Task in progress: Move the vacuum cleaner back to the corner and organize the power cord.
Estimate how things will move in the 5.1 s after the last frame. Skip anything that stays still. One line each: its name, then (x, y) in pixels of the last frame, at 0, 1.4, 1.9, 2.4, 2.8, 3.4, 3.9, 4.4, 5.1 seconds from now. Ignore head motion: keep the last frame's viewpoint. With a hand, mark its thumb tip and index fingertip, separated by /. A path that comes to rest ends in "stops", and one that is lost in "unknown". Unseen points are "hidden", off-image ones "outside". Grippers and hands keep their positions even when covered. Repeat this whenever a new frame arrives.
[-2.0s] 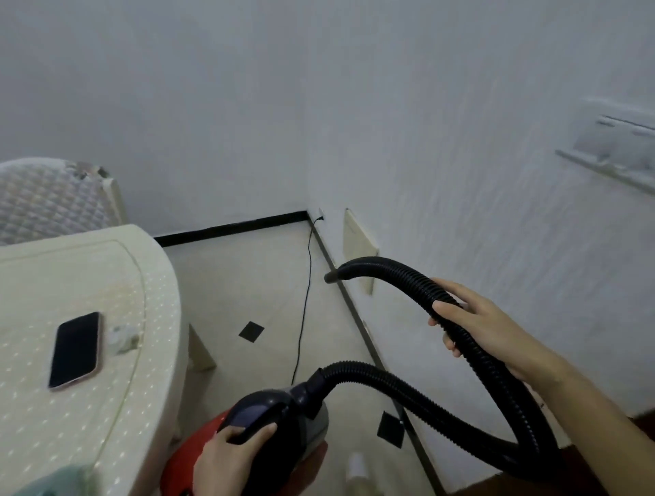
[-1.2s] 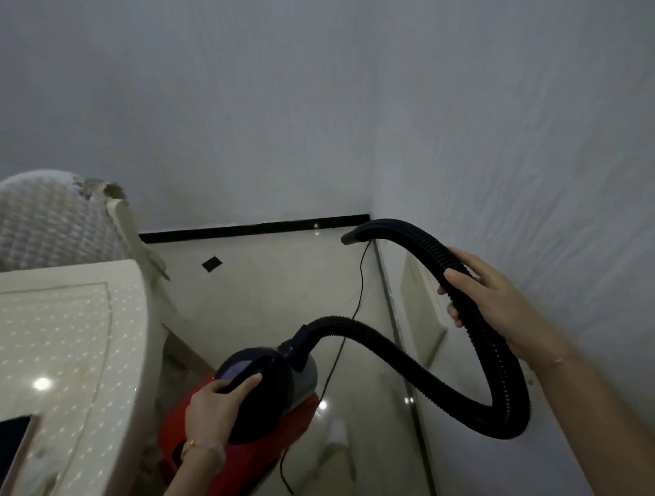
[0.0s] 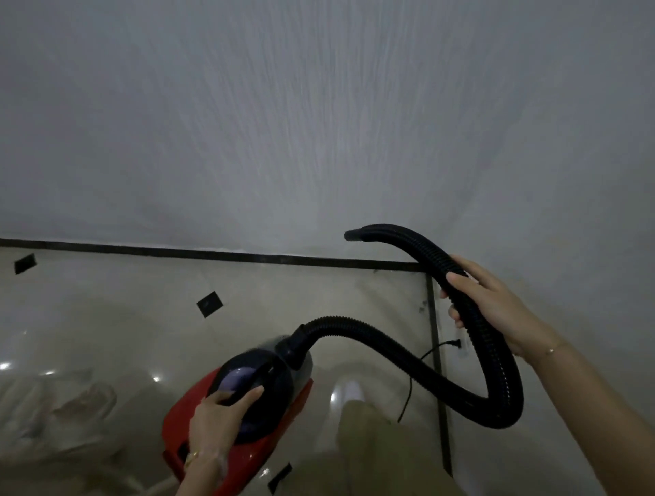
red and black vacuum cleaner: (241, 409) (357, 306) (377, 305) (396, 305) stops
black ribbed vacuum hose: (503, 378) (433, 370) (442, 362) (440, 363) (445, 356) (454, 352) (455, 327) stops
left hand: (263, 387)/(248, 399) (373, 298)/(374, 294) unknown
right hand: (445, 272)/(436, 254) (437, 288)/(444, 281) (446, 286)/(454, 277) (443, 285)/(451, 278) (442, 268)/(446, 260) (448, 265)/(453, 265) (450, 295)/(448, 296) (443, 329)/(442, 332) (268, 381)/(275, 379)

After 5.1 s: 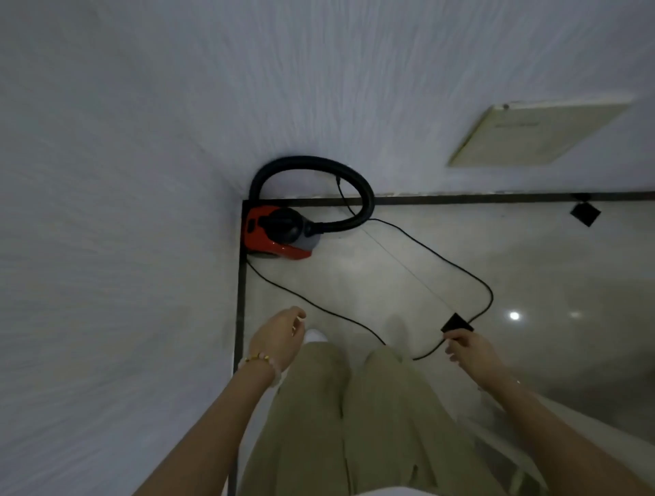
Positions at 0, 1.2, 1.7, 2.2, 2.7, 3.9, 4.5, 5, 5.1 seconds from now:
black power cord: (420, 358) (420, 358) (417, 346) (425, 322) (329, 345) (166, 86) (130, 35) (170, 81) (179, 90)
left hand: (300, 317)/(304, 312) (407, 345)/(404, 345) (409, 357)/(407, 343) (428, 324)/(415, 336) (310, 350)/(294, 381) (109, 65)/(110, 97) (104, 92)/(120, 91) (167, 127)/(154, 110) (179, 133)/(169, 116)
right hand: (451, 343)/(442, 338) (438, 349)/(442, 350) (432, 334)/(430, 333) (433, 322)/(426, 326) (354, 366)/(351, 361) (236, 155)/(232, 161) (194, 47)/(174, 55) (217, 82)/(205, 96) (224, 92)/(210, 103)

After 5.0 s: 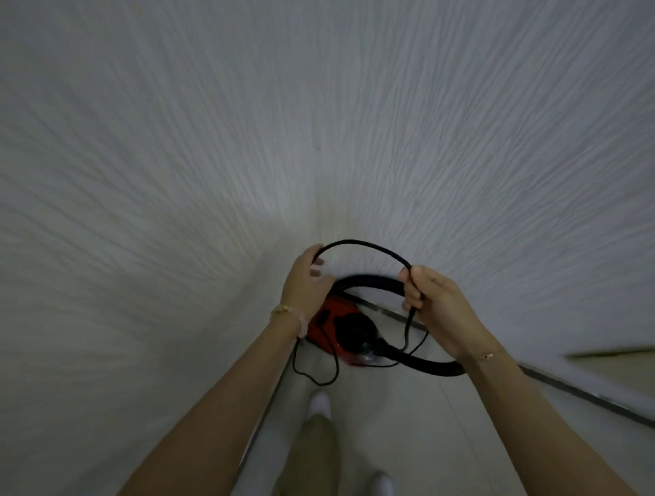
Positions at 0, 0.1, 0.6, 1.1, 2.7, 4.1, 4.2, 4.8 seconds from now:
black power cord: (363, 243) (367, 253) (357, 331) (324, 335) (345, 358) (361, 376) (366, 363) (343, 386)
left hand: (331, 269)/(324, 245) (340, 278)/(336, 256) (364, 344)/(360, 351) (317, 341)/(322, 343) (331, 341)/(340, 347) unknown
right hand: (411, 265)/(396, 277) (411, 273)/(396, 283) (378, 289)/(368, 297) (370, 309)/(363, 311) (331, 359)/(335, 344) (355, 349)/(358, 362) (357, 352)/(360, 362) (331, 380)/(338, 386)

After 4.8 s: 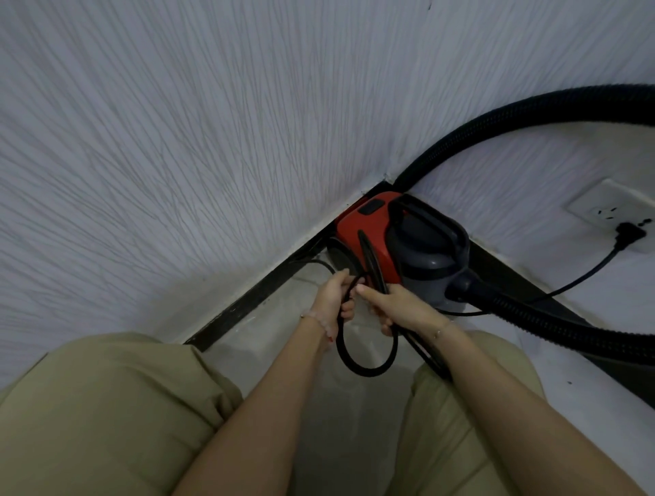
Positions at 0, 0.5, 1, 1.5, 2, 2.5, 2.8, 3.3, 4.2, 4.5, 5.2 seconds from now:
black power cord: (374, 307) (359, 314) (354, 314) (323, 302) (334, 296) (339, 301) (337, 305) (345, 305) (340, 306) (338, 306) (339, 298)
left hand: (345, 271)/(364, 283) (381, 273)/(376, 277) (369, 273)/(363, 287) (340, 301)/(357, 284) (331, 317)/(340, 316) (340, 344)/(338, 346) (346, 328)/(349, 333) (304, 317)/(320, 313) (344, 304)/(343, 307) unknown
right hand: (354, 283)/(364, 300) (332, 329)/(329, 319) (336, 334)/(336, 313) (378, 242)/(375, 244) (334, 257)/(339, 271) (303, 255)/(303, 263) (311, 270)/(303, 279) (319, 288)/(326, 295) (313, 276)/(325, 287) (309, 284)/(333, 280) (358, 307)/(351, 295)

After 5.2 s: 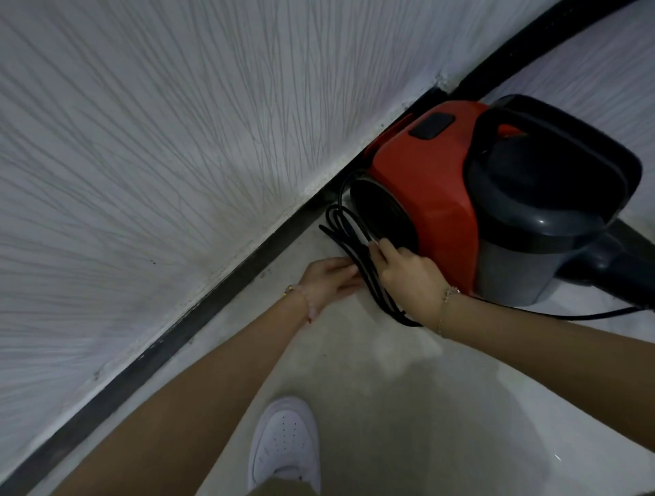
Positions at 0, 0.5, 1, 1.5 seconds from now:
left hand: (354, 268)/(357, 265) (371, 263)/(370, 270) (366, 267)/(367, 262) (331, 271)/(335, 274)
right hand: (397, 281)/(385, 264) (390, 308)/(404, 310) (398, 300)/(388, 300) (368, 358)/(363, 352)

